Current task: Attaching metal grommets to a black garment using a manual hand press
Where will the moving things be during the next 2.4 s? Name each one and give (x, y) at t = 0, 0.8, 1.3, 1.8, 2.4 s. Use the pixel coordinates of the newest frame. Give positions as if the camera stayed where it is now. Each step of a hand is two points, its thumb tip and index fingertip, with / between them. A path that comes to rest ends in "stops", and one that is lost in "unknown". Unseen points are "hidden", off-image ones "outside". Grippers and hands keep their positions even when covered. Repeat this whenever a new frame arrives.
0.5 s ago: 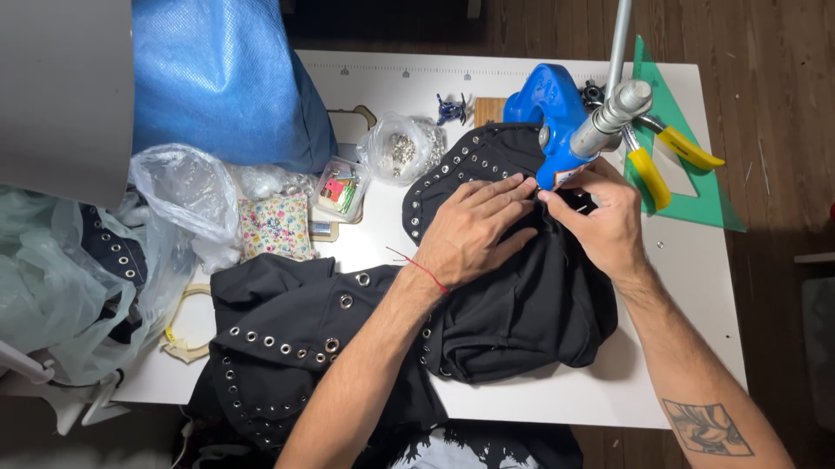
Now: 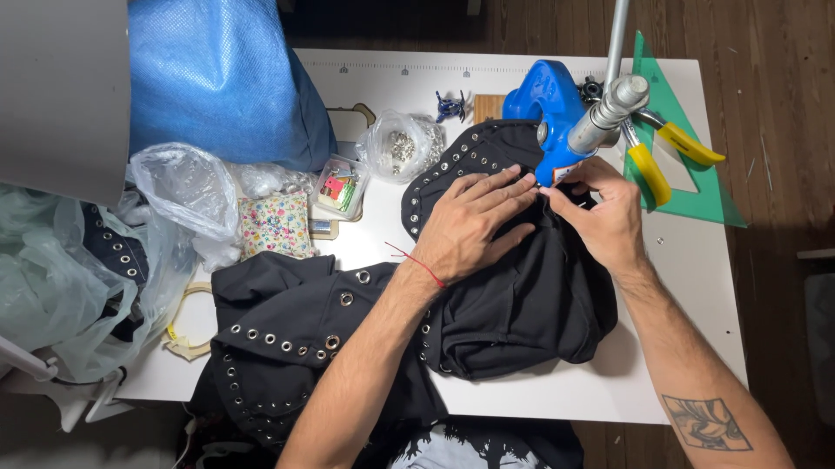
left hand: (535, 225)/(535, 197) (525, 215)/(523, 195) (530, 219)/(526, 200) (538, 205)/(534, 196) (518, 179)/(523, 167)
right hand: (541, 192)/(557, 177) (524, 190)/(553, 189) (534, 195)/(550, 185) (568, 170)/(588, 157) (533, 193)/(550, 180)

